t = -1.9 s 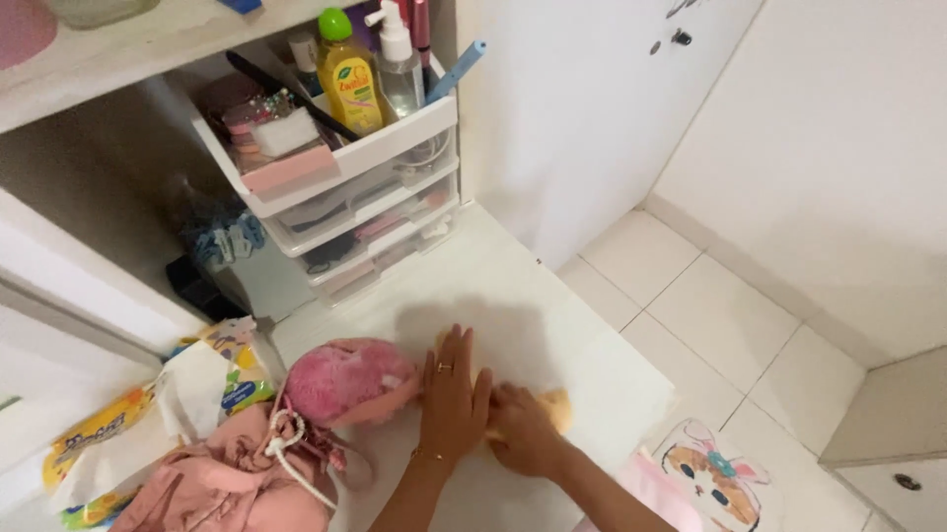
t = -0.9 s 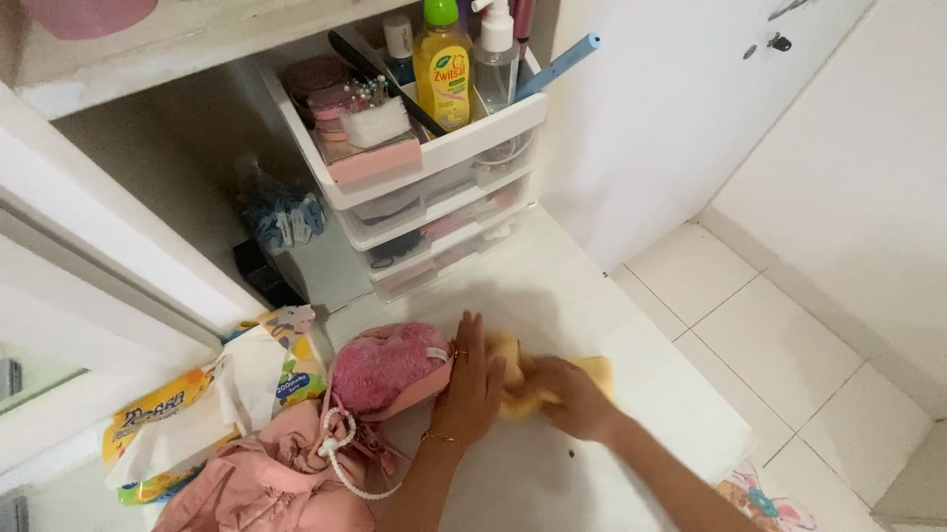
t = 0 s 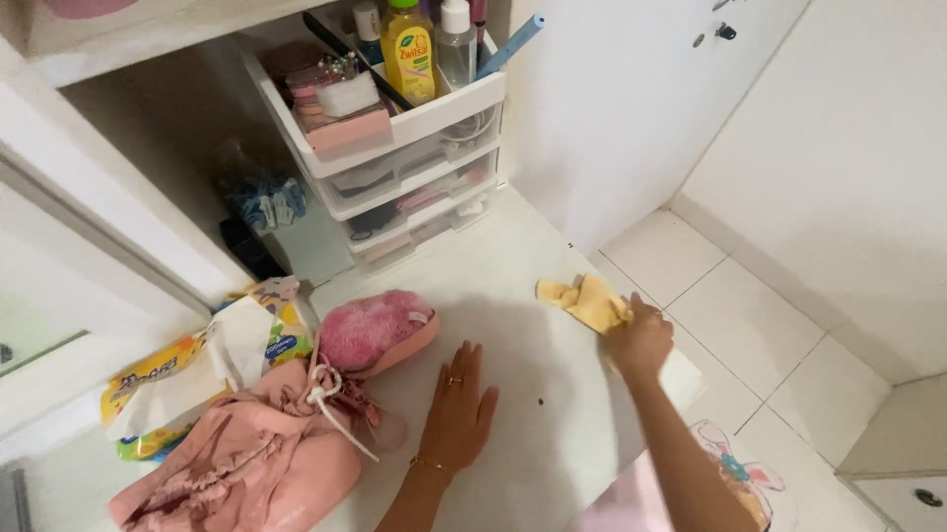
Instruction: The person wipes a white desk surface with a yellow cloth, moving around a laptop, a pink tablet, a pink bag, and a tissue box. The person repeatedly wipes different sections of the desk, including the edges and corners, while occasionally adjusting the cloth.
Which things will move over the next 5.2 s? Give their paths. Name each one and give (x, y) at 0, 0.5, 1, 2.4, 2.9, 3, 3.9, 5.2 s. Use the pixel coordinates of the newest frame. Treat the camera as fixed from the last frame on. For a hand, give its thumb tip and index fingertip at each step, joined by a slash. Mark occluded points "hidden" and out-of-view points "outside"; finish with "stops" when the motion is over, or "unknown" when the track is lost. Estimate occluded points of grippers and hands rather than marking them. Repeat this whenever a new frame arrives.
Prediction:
yellow cloth: (592, 306) (558, 385) (527, 437) (652, 363) (550, 367) (520, 417) (562, 359) (502, 435)
left hand: (492, 388)/(481, 348) (504, 411)/(495, 368) (495, 415)/(481, 368) (491, 446)/(483, 402) (489, 445)/(477, 401) (494, 455)/(477, 407) (439, 516)/(426, 463) outside
right hand: (626, 328)/(633, 294) (599, 392)/(585, 378) (519, 472)/(495, 457) (686, 384)/(672, 351) (572, 424)/(552, 399) (561, 468)/(531, 433) (593, 391)/(615, 350) (506, 472)/(533, 440)

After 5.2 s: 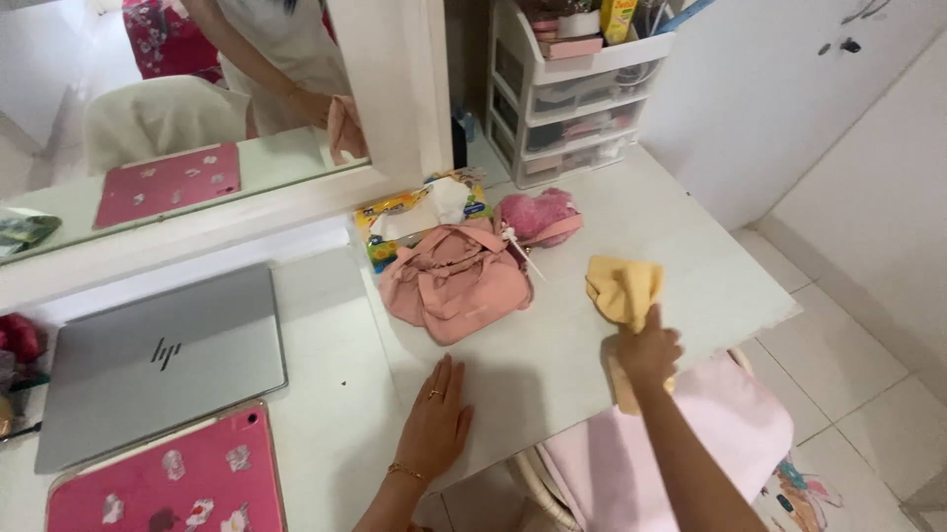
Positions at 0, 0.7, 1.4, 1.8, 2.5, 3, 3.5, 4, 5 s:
yellow cloth: (626, 301) (601, 315) (427, 356) (456, 396) (530, 427) (527, 417) (587, 346) (670, 268) (620, 345)
left hand: (469, 406)/(460, 364) (447, 417)/(435, 376) (373, 456)/(361, 409) (380, 481)/(369, 422) (449, 465)/(423, 433) (500, 440)/(479, 404) (532, 400)/(512, 367) (542, 395)/(521, 361) (540, 395)/(518, 361)
right hand: (628, 326)/(649, 311) (595, 362)/(609, 330) (450, 383)/(428, 352) (486, 385)/(468, 377) (559, 375)/(532, 384) (550, 416)/(562, 412) (637, 364)/(611, 349) (659, 314)/(651, 278) (684, 349)/(656, 338)

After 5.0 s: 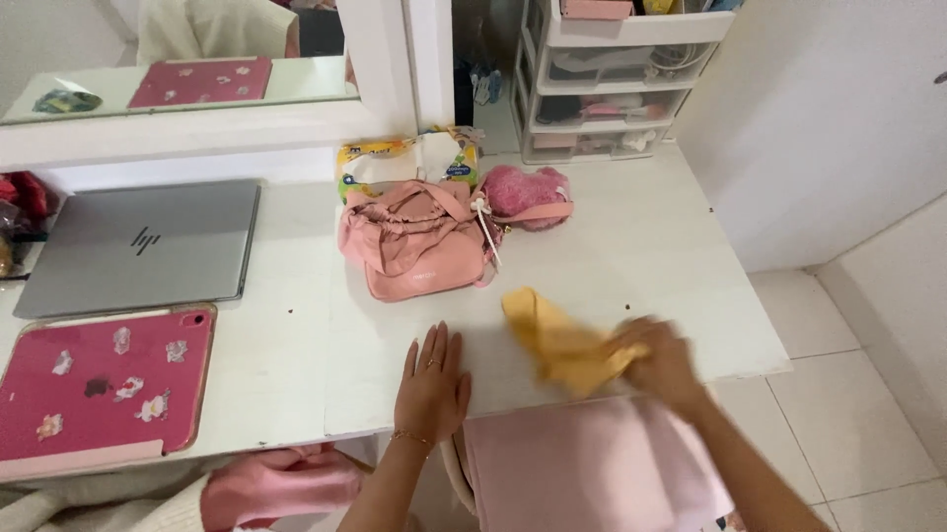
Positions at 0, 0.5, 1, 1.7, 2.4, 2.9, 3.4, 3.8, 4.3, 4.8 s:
yellow cloth: (570, 349) (538, 356) (644, 290) (599, 272) (611, 267) (673, 215) (655, 276) (687, 210) (671, 187) (637, 267)
left hand: (466, 374)/(456, 335) (465, 375)/(456, 337) (491, 365)/(493, 333) (580, 312)/(576, 274) (597, 278)/(600, 246) (611, 260)/(608, 228) (597, 261)/(600, 223) (603, 261)/(600, 222) stops
right hand: (635, 371)/(607, 351) (582, 391)/(555, 368) (633, 344)/(626, 308) (582, 318)/(590, 289) (634, 317)/(621, 285) (638, 219)/(685, 198) (686, 285)/(653, 273) (669, 213)/(669, 189) (670, 202)/(662, 173) (660, 274)/(626, 271)

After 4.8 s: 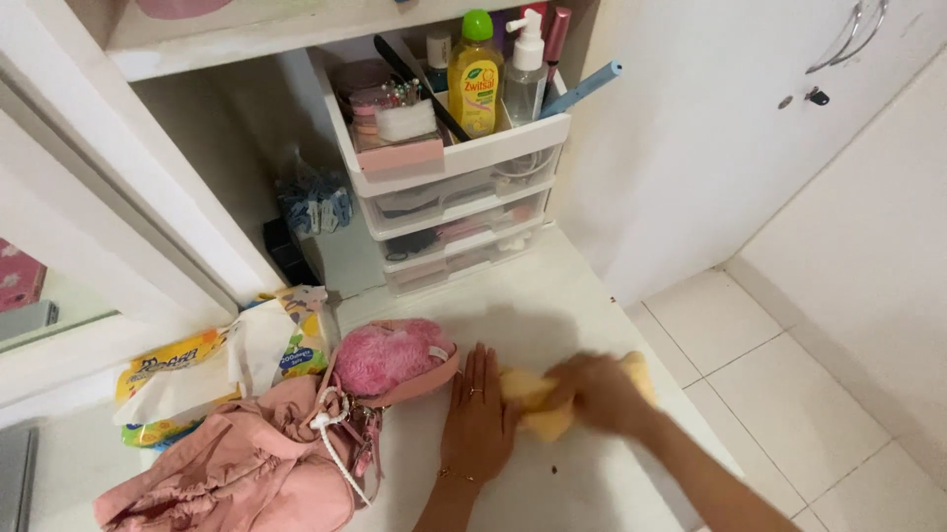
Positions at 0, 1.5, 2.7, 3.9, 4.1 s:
yellow cloth: (550, 396) (559, 463) (561, 436) (618, 451) (669, 368)
left hand: (511, 400)/(491, 353) (468, 507)/(454, 462) (502, 494)/(488, 442) (541, 471)/(526, 425) (541, 472)/(525, 425)
right hand: (579, 398)/(539, 404) (605, 455)/(567, 485) (577, 485)/(537, 461) (670, 488)/(641, 457) (700, 399)/(685, 365)

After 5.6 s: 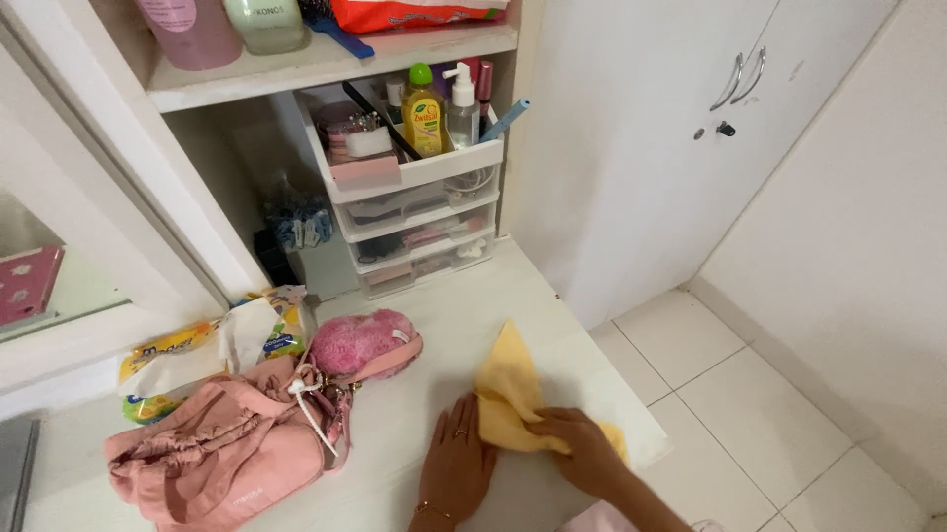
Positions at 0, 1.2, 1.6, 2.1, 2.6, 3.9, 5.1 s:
yellow cloth: (521, 402) (576, 357) (536, 374) (598, 342) (547, 380) (539, 419) (541, 426)
right hand: (563, 449)/(528, 425) (612, 377)/(598, 350) (554, 414)/(536, 377) (622, 373)/(619, 344) (567, 421)/(556, 397) (561, 461)/(524, 424) (561, 439)/(556, 405)

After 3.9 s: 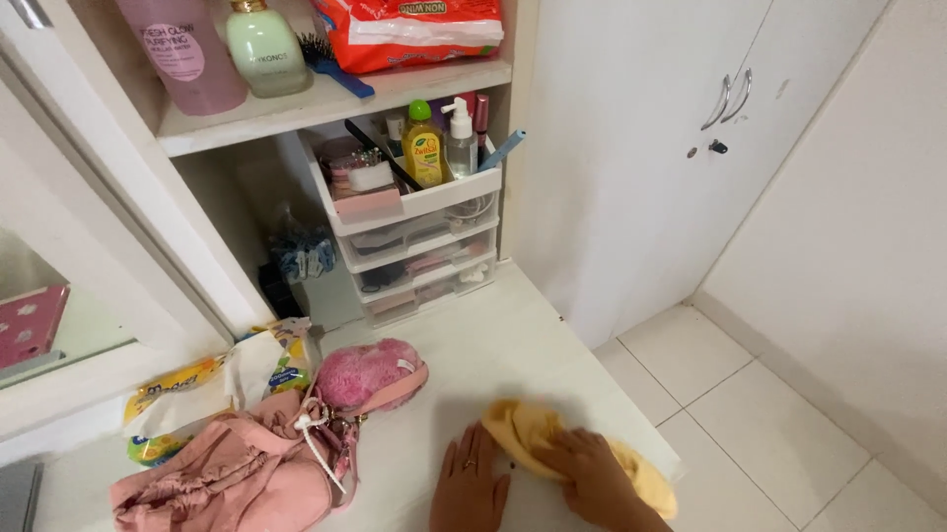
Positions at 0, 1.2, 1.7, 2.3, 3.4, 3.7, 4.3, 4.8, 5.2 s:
yellow cloth: (550, 443) (552, 450) (554, 364) (583, 385) (521, 438) (547, 457) (541, 408) (567, 394) (554, 395)
left hand: (507, 474)/(487, 428) (511, 478)/(491, 430) (506, 473)/(484, 425) (508, 477)/(487, 431) (447, 465)/(445, 434) (452, 467)/(447, 431) (463, 464)/(453, 424) (455, 453)/(445, 418) (459, 450)/(450, 414)
right hand: (574, 486)/(535, 449) (573, 464)/(567, 429) (538, 380)/(542, 354) (589, 393)/(587, 356) (492, 469)/(487, 426) (533, 462)/(521, 445) (523, 461)/(517, 408) (602, 406)/(585, 370) (541, 441)/(532, 396)

